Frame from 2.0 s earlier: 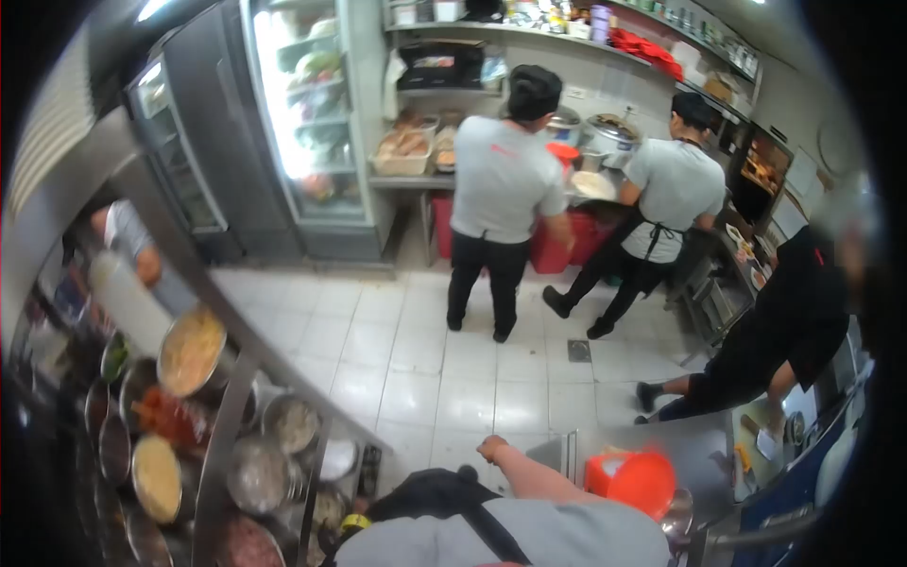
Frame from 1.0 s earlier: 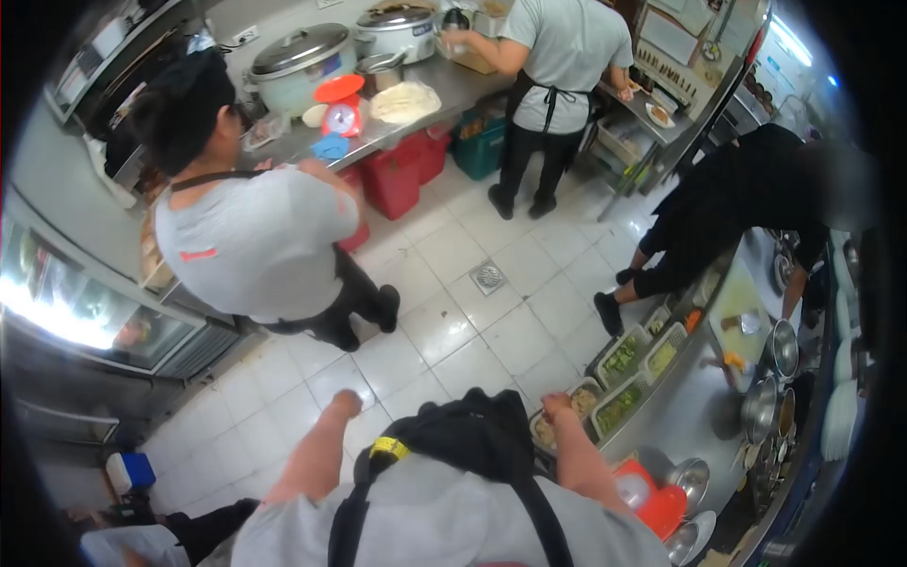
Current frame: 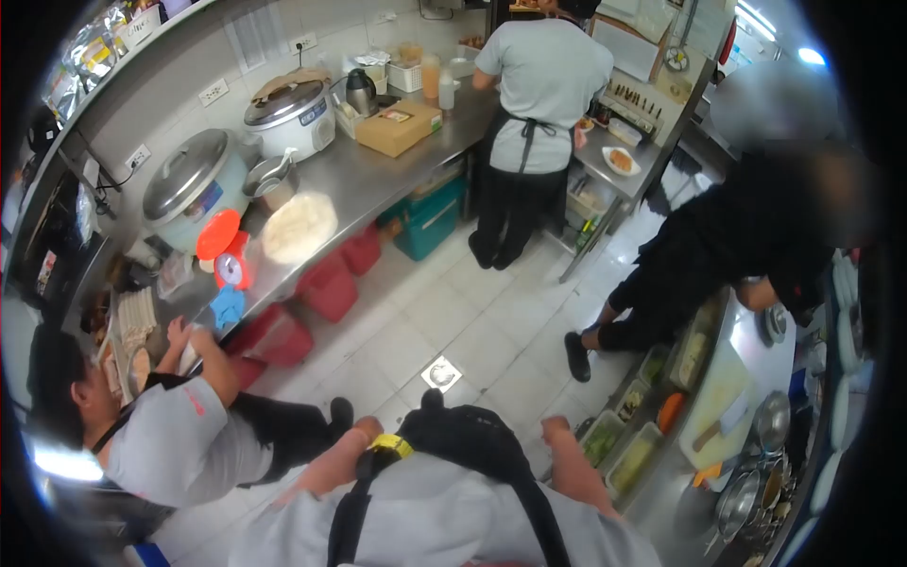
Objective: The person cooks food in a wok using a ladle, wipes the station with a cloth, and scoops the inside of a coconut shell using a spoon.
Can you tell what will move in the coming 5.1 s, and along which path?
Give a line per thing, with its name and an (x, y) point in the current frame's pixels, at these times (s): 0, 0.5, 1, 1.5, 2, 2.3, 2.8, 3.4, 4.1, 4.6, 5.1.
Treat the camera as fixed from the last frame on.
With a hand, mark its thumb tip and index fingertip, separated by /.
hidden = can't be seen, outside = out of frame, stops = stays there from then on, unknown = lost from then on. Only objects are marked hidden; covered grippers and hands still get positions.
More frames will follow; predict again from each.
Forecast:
left hand: (381, 432)/(376, 434) (409, 338)/(411, 339) (453, 302)/(445, 305) (493, 269)/(487, 270) (526, 242)/(524, 244) (543, 242)/(540, 245) (588, 213)/(585, 215) (640, 202)/(637, 204) (670, 191)/(668, 194) (684, 186)/(681, 188) (734, 197)/(731, 198)
right hand: (538, 431)/(541, 427) (549, 421)/(547, 429) (579, 350)/(581, 347) (605, 275)/(605, 282) (628, 285)/(628, 292) (649, 263)/(649, 271) (687, 257)/(686, 263) (704, 221)/(704, 227) (719, 202)/(719, 207) (731, 241)/(730, 246) (749, 240)/(747, 243)

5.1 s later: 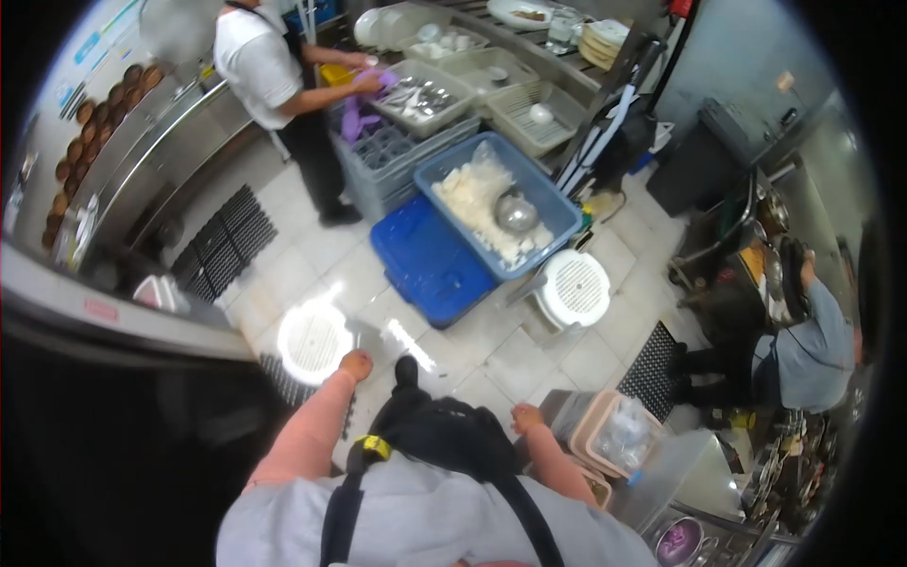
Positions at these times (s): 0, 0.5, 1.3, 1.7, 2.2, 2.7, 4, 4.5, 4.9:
metal spoon: hidden hidden hidden hidden (472, 544) outside outside outside outside
left hand: (368, 357)/(367, 359) (431, 114)/(430, 114) (432, 104)/(430, 100) (499, 169)/(496, 168) (470, 554)/(480, 552) outside outside outside outside
right hand: (508, 411)/(510, 412) (506, 415)/(508, 422) (454, 430)/(454, 440) (460, 411)/(466, 417) (458, 533)/(467, 536) outside outside outside outside

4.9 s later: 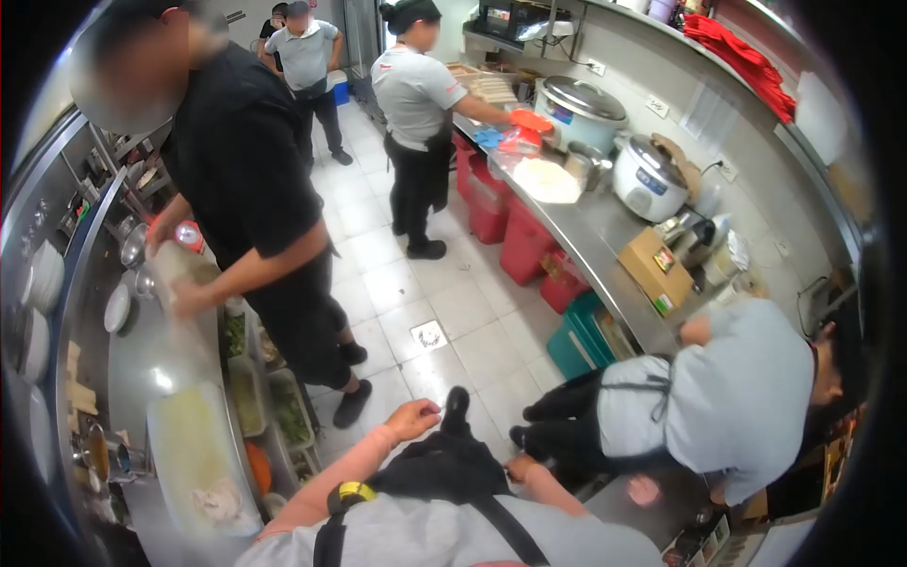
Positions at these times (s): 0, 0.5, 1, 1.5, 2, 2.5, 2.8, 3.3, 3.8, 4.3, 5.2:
metal spoon: (522, 384) (500, 282) (461, 238) (429, 205) (322, 174) (320, 171) (241, 180) (196, 206) (153, 240) (117, 273) (89, 313)
left hand: (436, 417)/(434, 412) (338, 402)/(335, 407) (361, 348)/(362, 353) (369, 288)/(371, 295) (341, 282)/(342, 289) (283, 252)/(287, 257) (258, 233)/(262, 240) (234, 250)/(238, 256) (220, 262)/(224, 264) (145, 270)/(148, 274) (85, 299)/(86, 298)
right hand: (504, 469)/(508, 473) (493, 317)/(490, 313) (462, 247)/(464, 249) (442, 214)/(436, 215) (321, 183)/(326, 184) (330, 172)/(334, 169) (249, 182)/(255, 180) (200, 206)/(204, 206) (179, 221)/(182, 219) (125, 263)/(129, 261) (88, 291)/(91, 294)

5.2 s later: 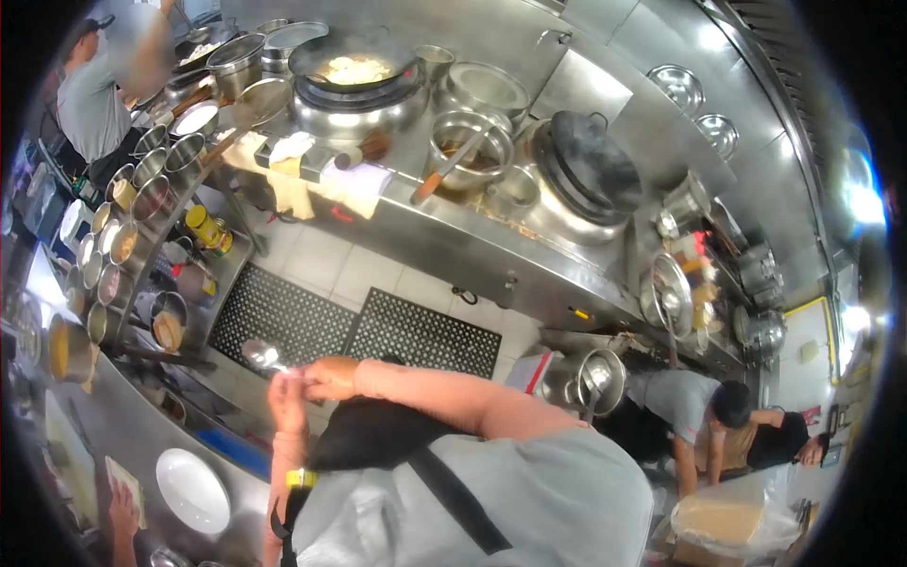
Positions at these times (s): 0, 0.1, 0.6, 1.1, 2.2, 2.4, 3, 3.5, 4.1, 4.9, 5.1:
metal spoon: (276, 364) (238, 370) (206, 506) (192, 487) (192, 487) (192, 487) (192, 487) (192, 487) hidden hidden hidden
coconut shell: (169, 330) (169, 330) (169, 330) (169, 330) (175, 318) (177, 315) (256, 200) (321, 125) (449, 122) (598, 150) (607, 142)
long steel ladle with wooden handle: (461, 155) (461, 155) (461, 155) (461, 155) (461, 155) (461, 155) (461, 155) (498, 121) (621, 184) (622, 204) (615, 205)
left hand: (294, 373)/(301, 376) (252, 367)/(258, 369) (216, 504)/(224, 502) (160, 368)/(159, 367) (170, 328)/(175, 326) (189, 320)/(195, 320) (241, 232)/(252, 217) (301, 157)/(308, 148) (413, 112)/(428, 111) (593, 162)/(568, 148) (593, 154)/(580, 141)
right hand: (310, 396)/(315, 392) (310, 369)/(315, 366) (350, 322)/(354, 326) (326, 292)/(330, 296) (302, 292)/(306, 297) (301, 291)/(306, 294) (427, 219)/(413, 226) (464, 114)/(462, 115) (619, 192)/(628, 185) (640, 218)/(640, 210) (636, 219)/(635, 212)

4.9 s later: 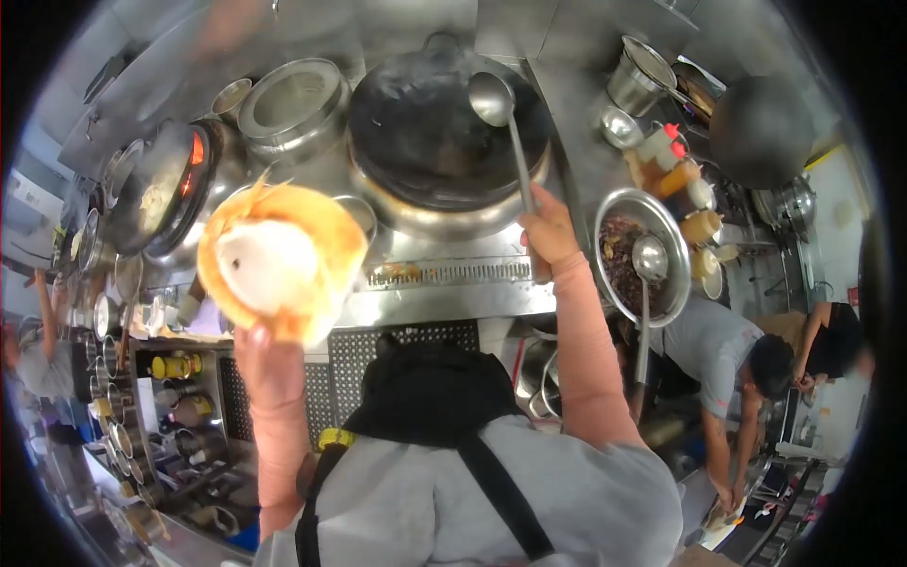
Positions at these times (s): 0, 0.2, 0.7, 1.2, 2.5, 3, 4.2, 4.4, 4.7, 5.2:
coconut shell: (279, 261) (305, 211) (342, 146) (386, 119) (450, 137) (444, 129) (458, 132) (470, 128) (455, 109) (444, 108)
long steel ladle with wooden handle: (519, 163) (508, 168) (499, 200) (523, 182) (523, 169) (525, 164) (558, 180) stops
left hand: (256, 331)/(253, 282) (294, 254)/(283, 226) (331, 165)/(315, 159) (376, 125)/(363, 121) (437, 113)/(431, 122) (432, 125)/(429, 127) (432, 122)/(448, 144) (434, 135)/(462, 141) (428, 115)/(451, 112) (413, 109)/(429, 105)
right hand: (521, 218)/(528, 188) (514, 222)/(520, 195) (552, 242)/(529, 225) (590, 248)/(565, 219) (577, 237)/(564, 205) (583, 231)/(567, 201) (605, 246)/(595, 216) stops

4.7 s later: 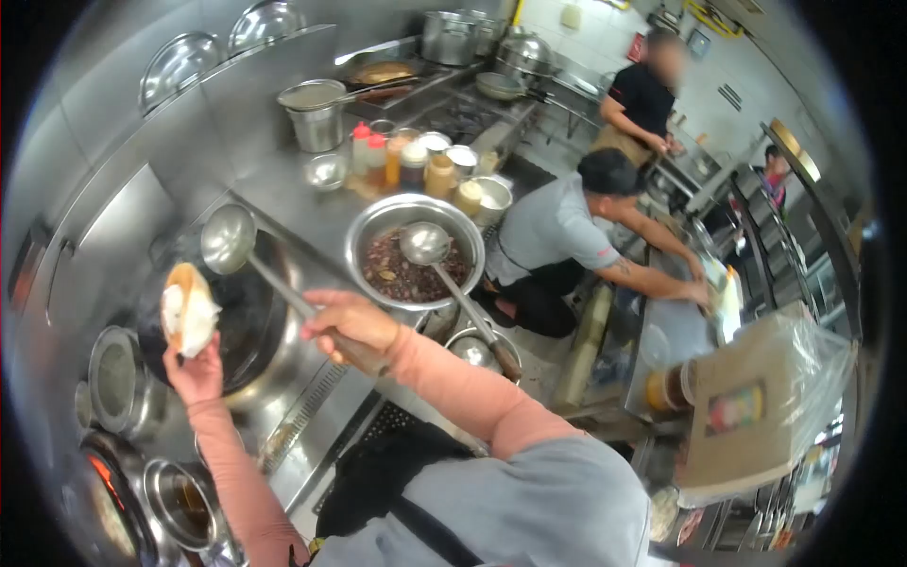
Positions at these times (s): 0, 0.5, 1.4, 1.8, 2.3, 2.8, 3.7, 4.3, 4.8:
coconut shell: (188, 309) (172, 327) (201, 344) (200, 343) (172, 327) (174, 332) (162, 344) outside outside
long steel ladle with wooden handle: (283, 288) (267, 297) (241, 344) (242, 328) (251, 351) (249, 356) (208, 351) (145, 497) outside
left hand: (171, 342)/(184, 320) (154, 356)/(165, 336) (171, 337)/(183, 337) (172, 336)/(183, 337) (149, 331)/(156, 328) (164, 331)/(148, 325) (162, 359)/(135, 352) unknown
right hand: (311, 322)/(303, 298) (315, 324)/(301, 306) (293, 375)/(277, 350) (306, 391)/(284, 353) (301, 400)/(283, 368) (301, 410)/(283, 374) (301, 407)/(268, 372) (224, 543)/(180, 500) outside

